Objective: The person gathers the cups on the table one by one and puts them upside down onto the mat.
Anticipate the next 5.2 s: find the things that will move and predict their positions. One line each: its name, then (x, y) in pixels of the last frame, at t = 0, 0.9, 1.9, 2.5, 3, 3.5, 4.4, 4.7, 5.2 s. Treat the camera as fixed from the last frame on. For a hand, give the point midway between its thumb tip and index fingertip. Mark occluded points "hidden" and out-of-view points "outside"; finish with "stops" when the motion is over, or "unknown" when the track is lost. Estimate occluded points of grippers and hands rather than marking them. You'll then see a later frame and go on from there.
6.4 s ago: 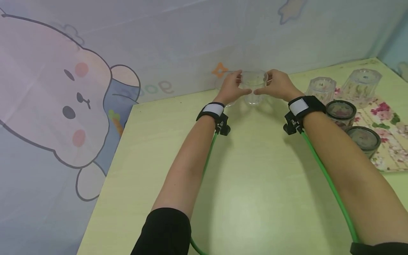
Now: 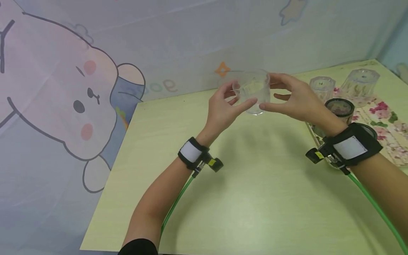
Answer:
clear faceted cup: (252, 91) (250, 89) (245, 87) (243, 88) (242, 90) (243, 90) (246, 88) (245, 90) (244, 94)
left hand: (249, 94) (243, 95) (236, 94) (234, 96) (233, 99) (233, 99) (233, 95) (233, 96) (232, 100)
right hand: (264, 94) (261, 100) (259, 95) (256, 97) (254, 99) (255, 99) (258, 97) stops

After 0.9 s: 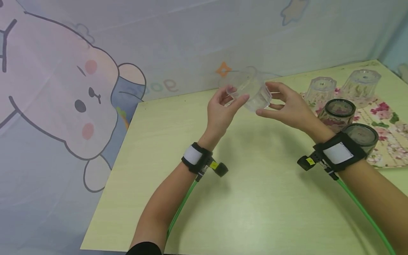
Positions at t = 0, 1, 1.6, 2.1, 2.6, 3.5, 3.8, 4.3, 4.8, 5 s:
clear faceted cup: (251, 89) (246, 87) (244, 88) (243, 90) (244, 90) (247, 88) (246, 90) (244, 94) (244, 96) (243, 97)
left hand: (244, 95) (237, 94) (235, 96) (234, 99) (234, 99) (234, 95) (234, 96) (233, 100) (235, 102) (235, 103)

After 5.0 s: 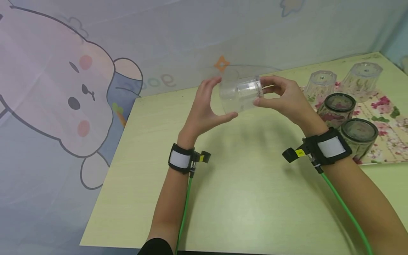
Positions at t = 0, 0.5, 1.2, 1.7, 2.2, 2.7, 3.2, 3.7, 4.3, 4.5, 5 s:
clear faceted cup: (240, 93) (239, 96) (241, 99) (244, 100) (245, 100) (245, 97) (244, 95) (244, 95) (245, 97) (245, 98) (248, 98)
left hand: (233, 99) (235, 102) (239, 104) (242, 107) (243, 107) (241, 104) (241, 101) (244, 102) (247, 105) (248, 106) (251, 106)

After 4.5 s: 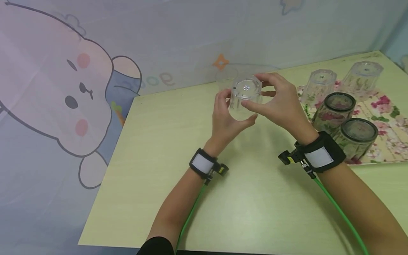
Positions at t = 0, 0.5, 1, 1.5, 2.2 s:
clear faceted cup: (245, 97) (248, 97) (249, 95) (247, 95) (266, 89)
left hand: (247, 105) (251, 105) (242, 98) (242, 99) (260, 91)
right hand: (250, 93) (253, 92) (255, 90) (252, 93) (270, 85)

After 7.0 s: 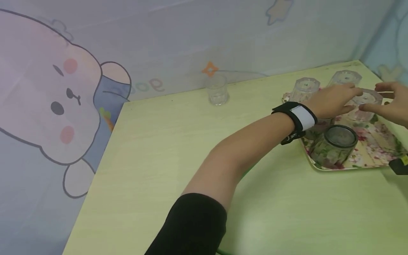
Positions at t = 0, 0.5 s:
left hand: (353, 104) (343, 105)
right hand: (362, 96) (353, 84)

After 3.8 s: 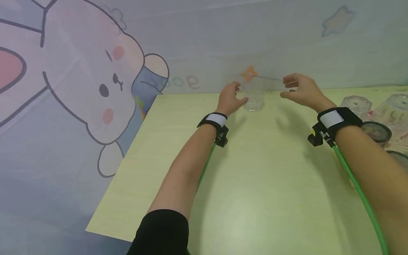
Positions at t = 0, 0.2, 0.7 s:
right hand: (281, 89) (279, 90) (271, 93)

